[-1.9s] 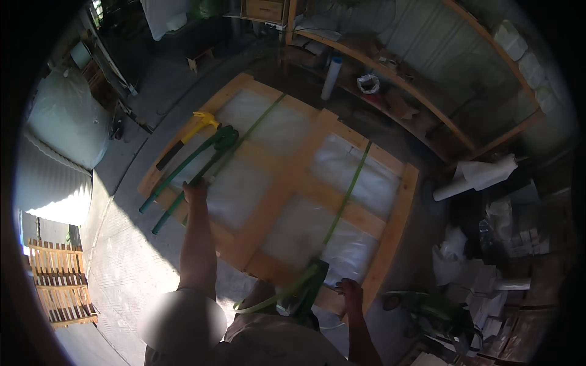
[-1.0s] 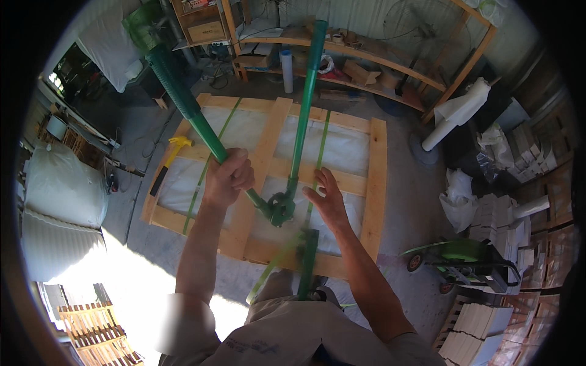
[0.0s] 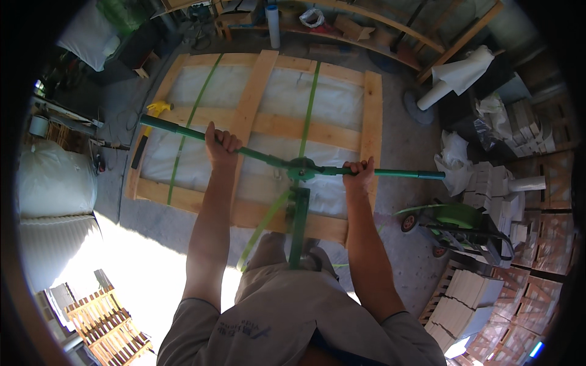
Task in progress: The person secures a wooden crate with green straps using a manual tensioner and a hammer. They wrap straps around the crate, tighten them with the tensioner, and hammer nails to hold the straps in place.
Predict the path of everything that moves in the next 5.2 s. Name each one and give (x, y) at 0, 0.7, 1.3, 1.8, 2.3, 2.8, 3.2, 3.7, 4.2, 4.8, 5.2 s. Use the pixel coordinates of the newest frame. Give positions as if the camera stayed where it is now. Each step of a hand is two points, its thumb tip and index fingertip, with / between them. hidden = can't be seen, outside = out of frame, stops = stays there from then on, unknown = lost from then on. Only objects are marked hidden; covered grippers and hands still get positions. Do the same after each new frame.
green long-handled strap crimper: (301, 168) (300, 171) (304, 176) (306, 173) (316, 175) (302, 184) (303, 176) (308, 176) (302, 173) (344, 144) (338, 99)
left hand: (211, 123)/(218, 141) (139, 114)/(151, 117) (129, 91)/(146, 98) (133, 92)/(146, 93) (112, 123)/(129, 130) (129, 147)/(156, 156) (229, 79)/(237, 91) (172, 55)/(186, 73) (136, 87)/(148, 105) (450, 186)/(437, 188) (384, 207)/(383, 203)
right hand: (373, 158)/(365, 165) (453, 187)/(446, 190) (482, 167)/(475, 173) (480, 176)/(464, 180) (455, 195)/(454, 198) (405, 173)/(407, 181) (318, 108)/(311, 121) (436, 179)/(437, 174) (394, 211)/(399, 208) (383, 210)/(387, 209) (377, 158)/(379, 161)

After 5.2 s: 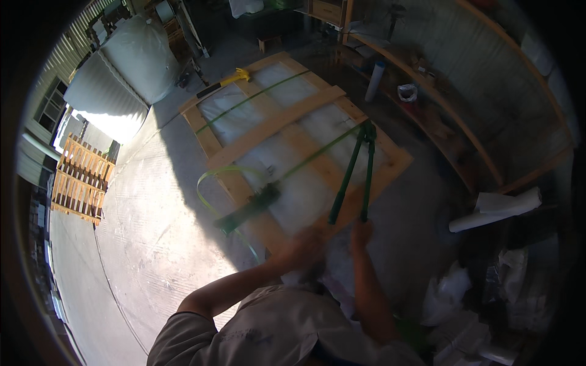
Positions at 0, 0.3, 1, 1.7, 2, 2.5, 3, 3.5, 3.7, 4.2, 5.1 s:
green strap tensioner: (252, 206) (252, 206) (252, 203) (259, 202) (264, 207) (267, 208) (285, 214) (280, 217) (267, 216) (258, 210) (259, 226)
long loose green strap: (209, 174) (209, 174) (209, 174) (209, 174) (209, 174) (209, 174) (195, 170) (198, 191) (231, 251) (231, 259) (177, 186)
left hand: (316, 245)/(319, 241) (260, 248)/(260, 247) (234, 214)/(236, 218) (238, 218)/(241, 231) (239, 225)/(239, 229) (246, 232)/(244, 228) (284, 243)/(290, 246) (281, 248)/(289, 251) (272, 250)/(275, 245) (256, 243)/(256, 238) (248, 224)/(250, 212)
right hand: (356, 218)/(358, 223) (348, 221)/(352, 228) (272, 238)/(274, 234) (238, 218)/(242, 223) (245, 224)/(248, 231) (248, 228)/(253, 231) (281, 236)/(285, 241) (277, 252)/(278, 251) (270, 251)/(272, 249) (265, 240)/(272, 243) (281, 252)/(284, 258)

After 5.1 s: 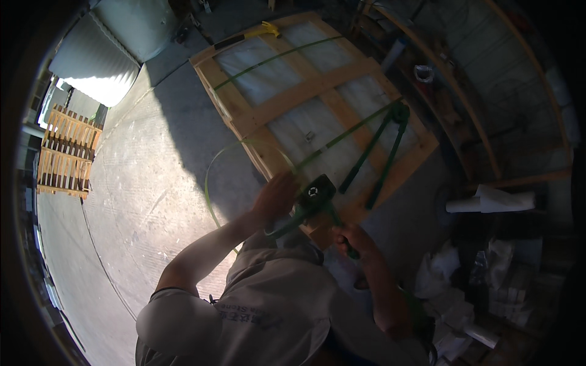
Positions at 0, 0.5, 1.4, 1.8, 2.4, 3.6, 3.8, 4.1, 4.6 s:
green strap tensioner: (311, 201) (312, 193) (306, 194) (297, 179) (333, 155) (329, 163) stops
long loose green strap: (218, 156) (206, 158) (235, 233) (235, 244) (236, 259) (172, 231) (148, 246) (147, 255) (153, 241)
left hand: (294, 198)/(298, 185) (296, 234)/(296, 226) (298, 200)/(300, 193) (293, 191)/(288, 190) (253, 208)/(260, 209) (252, 222)/(257, 221) (239, 221)/(244, 220) (215, 220)/(225, 221) (205, 219)/(213, 218)
right hand: (332, 229)/(335, 236) (321, 212)/(321, 221) (313, 216)/(314, 227) (300, 209)/(302, 215) (352, 157)/(347, 163) (258, 206)/(263, 212) (247, 202)/(245, 209) (217, 182)/(219, 192) (187, 174)/(196, 181)

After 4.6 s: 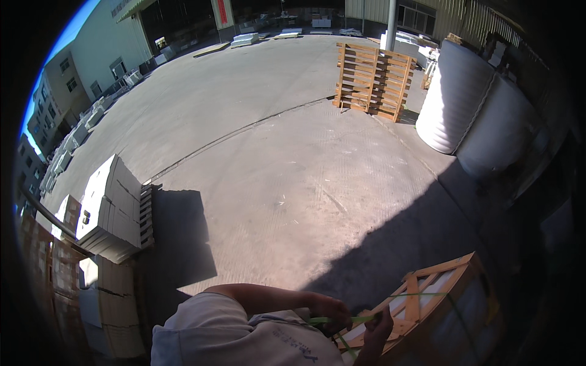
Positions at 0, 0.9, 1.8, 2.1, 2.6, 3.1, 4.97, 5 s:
long loose green strap: (348, 319) (346, 197) hidden hidden (422, 280) (450, 252) (475, 237) (475, 238)
left hand: (344, 321)/(343, 326) (347, 200)/(352, 202) (346, 230)/(342, 233) (372, 217)/(368, 219) (447, 203)/(446, 203) (474, 244)/(470, 243) (476, 234)/(475, 235) (478, 233)/(477, 234)
right hand: (387, 306)/(380, 316) (380, 314)/(375, 318) (409, 297)/(405, 299) (409, 300)/(405, 302) (415, 275)/(412, 274) (467, 228)/(465, 231) (470, 242)/(471, 245) (469, 246)/(469, 248)

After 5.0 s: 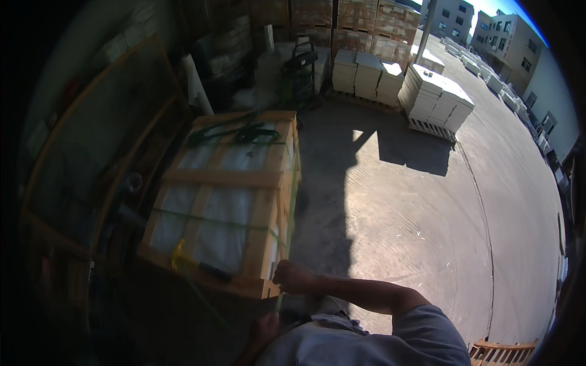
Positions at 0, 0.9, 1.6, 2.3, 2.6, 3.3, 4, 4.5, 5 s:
long loose green strap: (279, 304) (281, 324) (251, 347) (278, 289) (268, 294) (270, 317) (254, 348) (253, 320) (270, 315)
left hand: (278, 315)/(276, 319) outside outside (259, 323)/(258, 323) (265, 296)/(271, 306) outside (241, 360)/(231, 354) outside outside
right hand: (284, 284)/(281, 280) (309, 267)/(313, 262) (271, 296)/(272, 290) (264, 336)/(267, 330) outside (284, 291)/(278, 282) (270, 332)/(271, 332) (265, 279)/(269, 273) (316, 286)/(316, 285)

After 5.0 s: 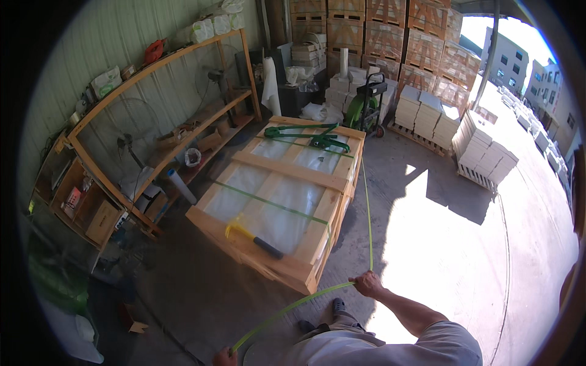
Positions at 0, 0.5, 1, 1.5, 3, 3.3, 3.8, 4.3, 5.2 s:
long loose green strap: (307, 299) (336, 341) (339, 329) (319, 275) (333, 102) (299, 96) (288, 96) (320, 131) (250, 194)
left hand: (234, 351)/(231, 353) (283, 328)/(274, 330) (248, 316)/(243, 319) (214, 291)/(213, 298) (229, 188)/(232, 194) (235, 153)/(235, 161) (251, 141)/(248, 146) (253, 155)/(252, 159) (247, 233)/(245, 239)
right hand: (355, 283)/(354, 284) outside (414, 346)/(415, 352) (419, 274)/(418, 276) (402, 134)/(404, 139) (373, 120)/(376, 124) (340, 120)/(342, 123) (362, 152)/(365, 154) (360, 193)/(359, 192)

